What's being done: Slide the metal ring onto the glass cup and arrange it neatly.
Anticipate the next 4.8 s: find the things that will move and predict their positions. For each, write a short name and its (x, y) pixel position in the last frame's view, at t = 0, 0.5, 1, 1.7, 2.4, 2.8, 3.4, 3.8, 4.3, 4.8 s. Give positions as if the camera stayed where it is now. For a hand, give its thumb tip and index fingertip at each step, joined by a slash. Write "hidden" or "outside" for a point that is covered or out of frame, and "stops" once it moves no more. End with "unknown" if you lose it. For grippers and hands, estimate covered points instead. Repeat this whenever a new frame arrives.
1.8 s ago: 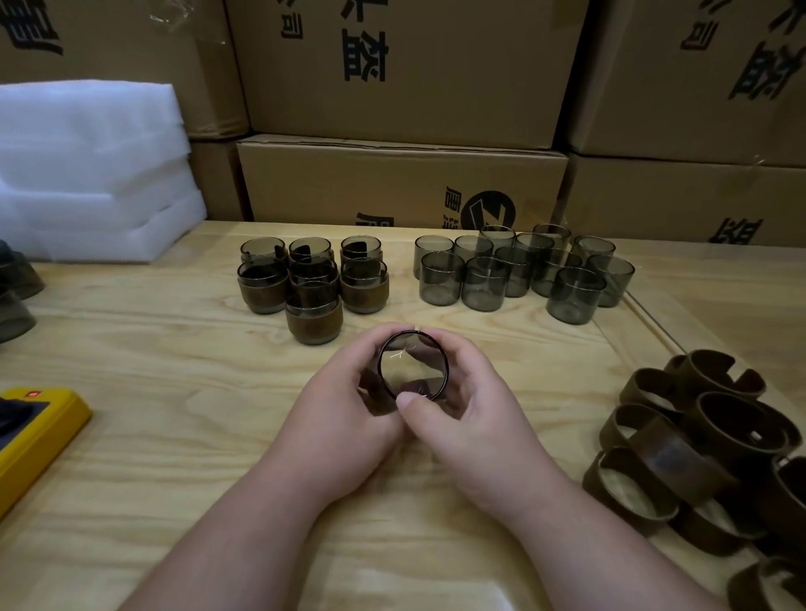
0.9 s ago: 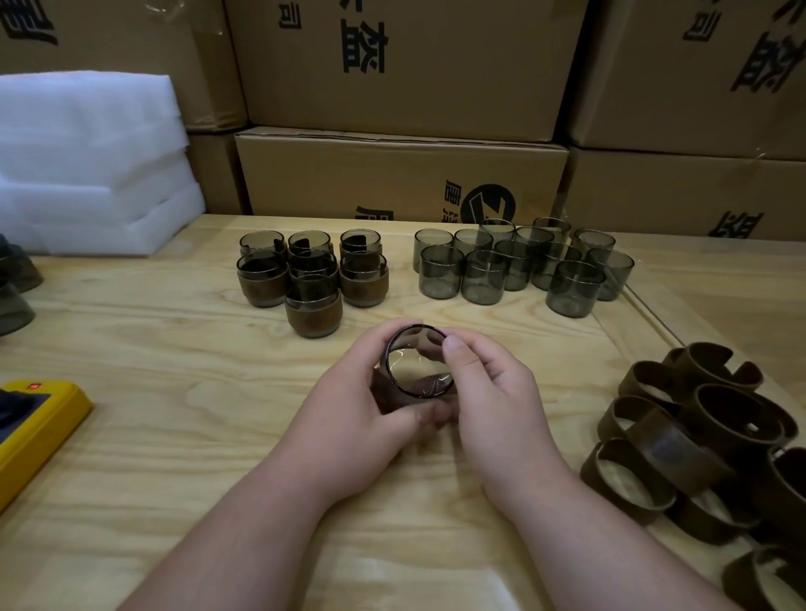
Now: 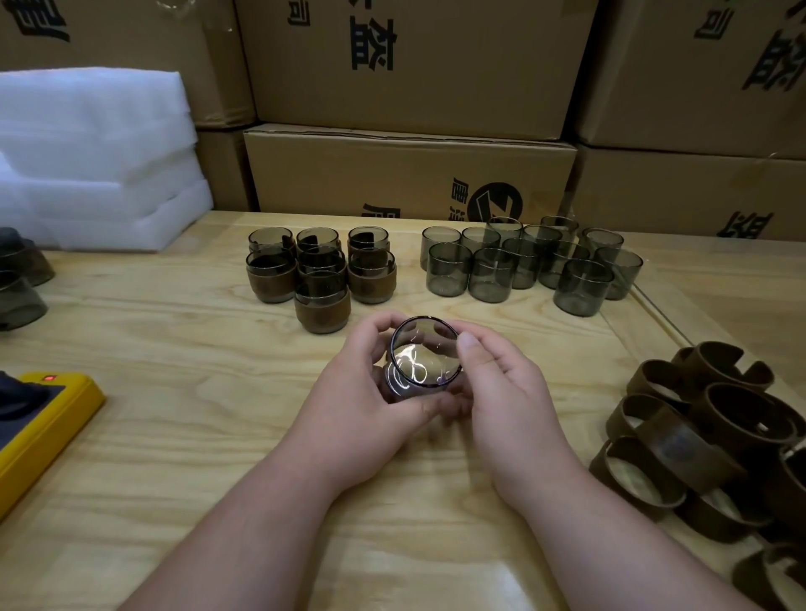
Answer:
smoky glass cup: (422, 359) (435, 376) (449, 371) (467, 391) (431, 353) (431, 339) (405, 356) (433, 384) (419, 371) (407, 364)
brown split metal ring: (639, 479) (639, 479) (639, 479) (639, 479) (639, 479) (639, 479) (639, 479) (639, 479) (587, 428) (511, 398)
left hand: (456, 409)/(421, 326) (450, 420)/(451, 338) (443, 422)/(464, 331) (483, 447)/(461, 349) (409, 332)/(415, 291) (409, 336)/(440, 340) (447, 376)/(414, 314) (473, 412)/(464, 345) (451, 395)/(437, 329) (446, 388)/(406, 300)
right hand: (459, 339)/(431, 328) (441, 331)/(450, 348) (393, 393)/(431, 329) (521, 308)/(473, 342) (415, 362)/(436, 329) (417, 370)/(450, 320) (463, 353)/(454, 316) (449, 399)/(468, 348) (441, 400)/(455, 345) (480, 378)/(464, 354)

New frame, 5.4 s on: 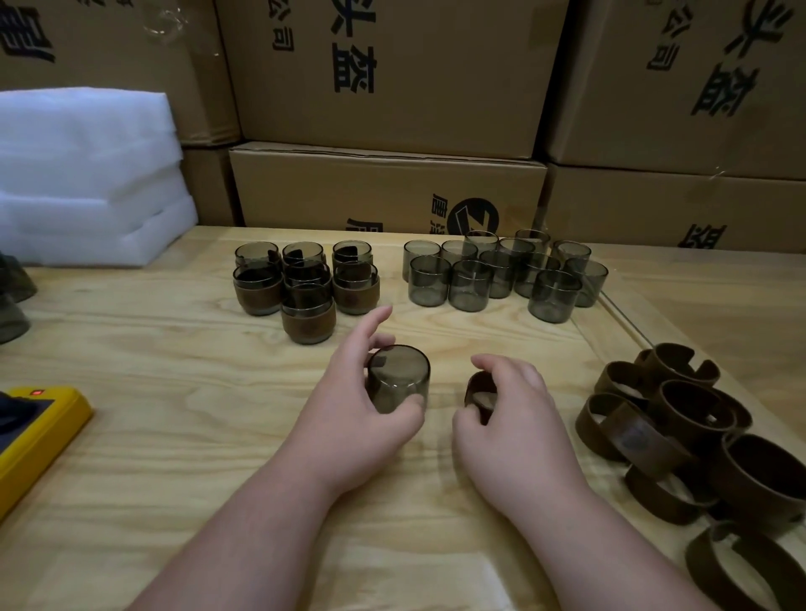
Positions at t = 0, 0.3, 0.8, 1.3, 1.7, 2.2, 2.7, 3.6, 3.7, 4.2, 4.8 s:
smoky glass cup: (398, 379) (410, 382) (424, 385) (420, 394) stops
brown split metal ring: (484, 394) (475, 356) (445, 361) (434, 350) (440, 345) (423, 347) (422, 349) (415, 346) (420, 346) (434, 356) (428, 367)
left hand: (424, 402)/(394, 307) (433, 411)/(403, 303) (440, 414)/(412, 307) (428, 386)/(414, 333) (412, 368)/(414, 336) (397, 362)/(401, 327) (412, 372)/(398, 337) (416, 372)/(384, 321) (415, 374)/(388, 320) (421, 383)/(416, 326) (393, 358)/(412, 329)
right hand: (465, 403)/(470, 349) (444, 357)/(470, 323) (416, 373)/(445, 322) (420, 376)/(455, 329) (432, 363)/(467, 322) (428, 364)/(446, 342) (435, 367)/(443, 341) (417, 373)/(437, 333) (424, 374)/(439, 333) (446, 380)/(453, 351) (466, 348)/(453, 384)

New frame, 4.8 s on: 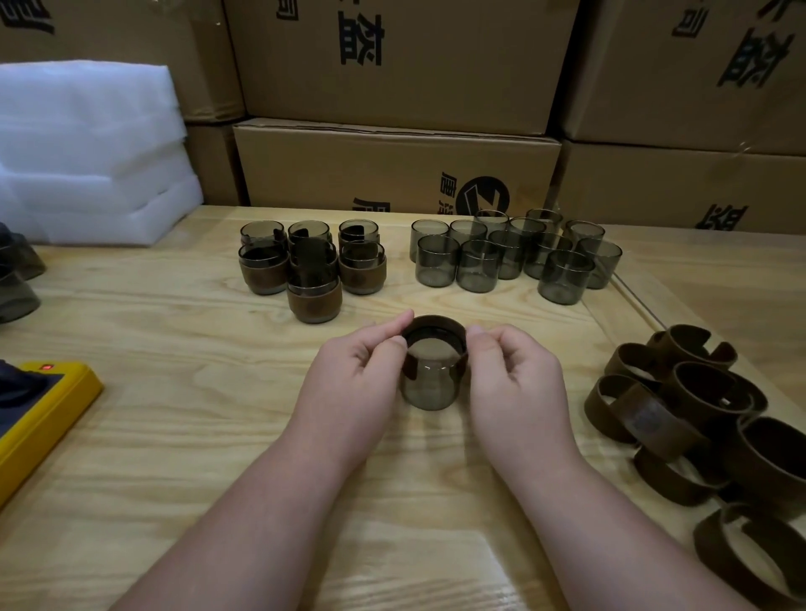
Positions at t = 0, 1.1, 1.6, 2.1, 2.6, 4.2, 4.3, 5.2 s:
smoky glass cup: (432, 373) (427, 365) (427, 348) (403, 345) (260, 318) (264, 296) stops
brown split metal ring: (435, 346) (429, 352) (428, 334) (403, 338) (260, 319) (265, 305) stops
left hand: (400, 336)/(419, 308) (394, 344)/(414, 322) (419, 374)/(423, 316) (428, 372)/(398, 299) (287, 334)/(248, 295) (480, 345)/(470, 267) (631, 395)/(655, 309) (453, 292)/(445, 243)
right hand: (474, 327)/(461, 363) (461, 360)/(444, 369) (434, 353)/(443, 316) (434, 378)/(418, 324) (432, 376)/(414, 360) (410, 371)/(404, 362) unknown

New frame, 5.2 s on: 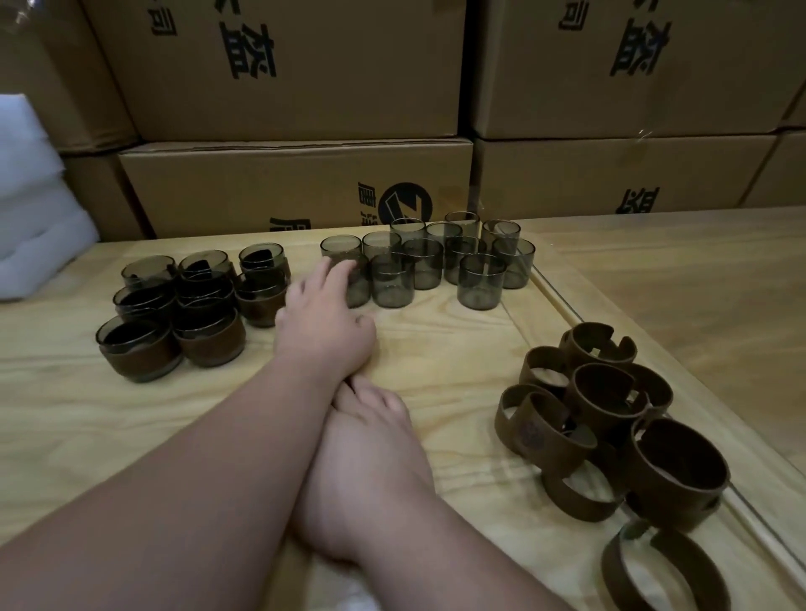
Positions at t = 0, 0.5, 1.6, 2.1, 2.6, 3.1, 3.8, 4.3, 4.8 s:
smoky glass cup: (351, 283) (309, 312) (295, 381) (303, 382) (326, 367) (311, 364) (333, 378) (328, 368) (342, 389)
left hand: (362, 312)/(351, 260) (309, 317)/(315, 315) (240, 352)/(294, 348) (259, 358)/(292, 352) (361, 408)/(327, 327) (349, 397)/(308, 329) (358, 426)/(338, 344) (349, 399)/(331, 339) (360, 436)/(357, 356)
right hand: (289, 446)/(298, 381) (313, 420)/(305, 414) (273, 405)/(271, 343) (272, 383)/(307, 353) (295, 389)/(338, 309) (284, 398)/(305, 337) (365, 344)/(349, 356) (267, 397)/(315, 335) (343, 330)/(343, 357)

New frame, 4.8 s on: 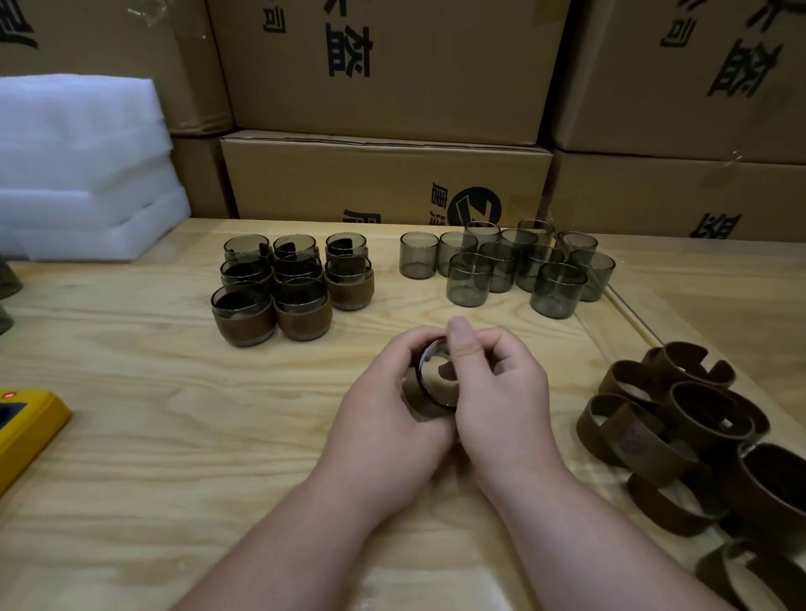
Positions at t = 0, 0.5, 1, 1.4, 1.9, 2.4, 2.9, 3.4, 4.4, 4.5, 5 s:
smoky glass cup: (438, 375) (398, 337) (412, 354) (399, 361) (392, 363) (426, 384) (403, 349) (420, 360) (437, 380) (437, 380) (434, 387)
brown split metal ring: (650, 443) (650, 443) (650, 443) (650, 443) (650, 443) (650, 443) (650, 443) (650, 443) (650, 443) (655, 444) (511, 380)
left hand: (455, 421)/(463, 346) (428, 355)/(402, 320) (384, 326)/(413, 323) (343, 318)/(418, 354) (340, 313)/(417, 344) (448, 349)/(440, 351) (354, 321)/(399, 318) (427, 359)/(417, 321) (463, 396)/(418, 308) (464, 396)/(419, 311) (503, 434)/(448, 304)
right hand: (449, 320)/(444, 346) (444, 339)/(430, 329) (421, 355)/(434, 316) (385, 369)/(394, 328) (427, 327)/(395, 333) (459, 337)/(427, 326) (395, 369)/(425, 295) (426, 353)/(438, 290) (540, 293)/(548, 365) (541, 293)/(550, 364) (533, 207)/(501, 293)

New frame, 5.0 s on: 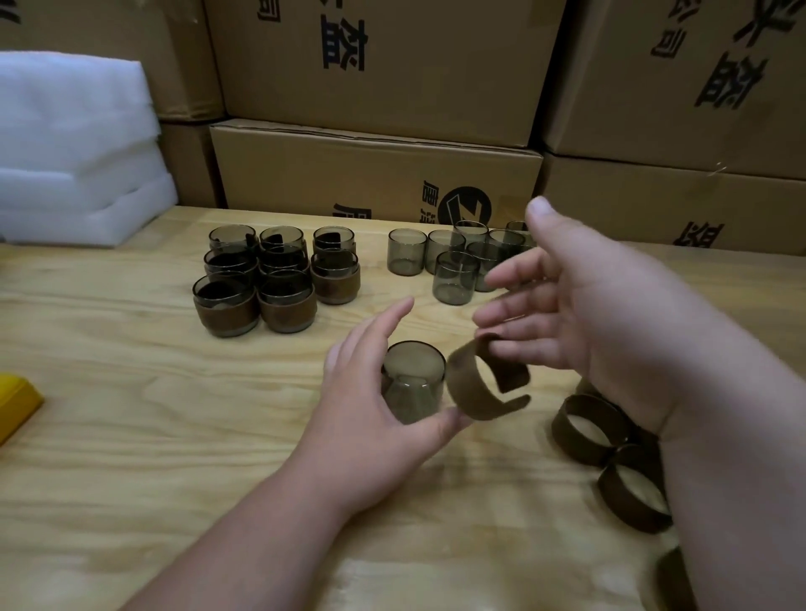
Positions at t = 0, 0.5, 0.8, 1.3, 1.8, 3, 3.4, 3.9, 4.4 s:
brown split metal ring: (487, 377) (432, 359) (372, 320) (378, 318) (397, 323) (420, 343) (418, 343) (418, 344) (421, 351)
left hand: (477, 429)/(428, 299) (468, 413)/(431, 324) (389, 337)/(359, 300) (375, 332)/(378, 303) (395, 337)/(383, 307) (404, 362)/(408, 318) (402, 357)/(399, 315) (394, 348)/(394, 319) (378, 366)/(397, 322)
right hand: (514, 207)/(481, 290) (488, 226)/(444, 291) (455, 271)/(442, 286) (394, 325)/(402, 293) (395, 350)/(410, 289) (437, 370)/(430, 324) (430, 367)/(428, 315) (415, 368)/(428, 305) (411, 383)/(434, 321)

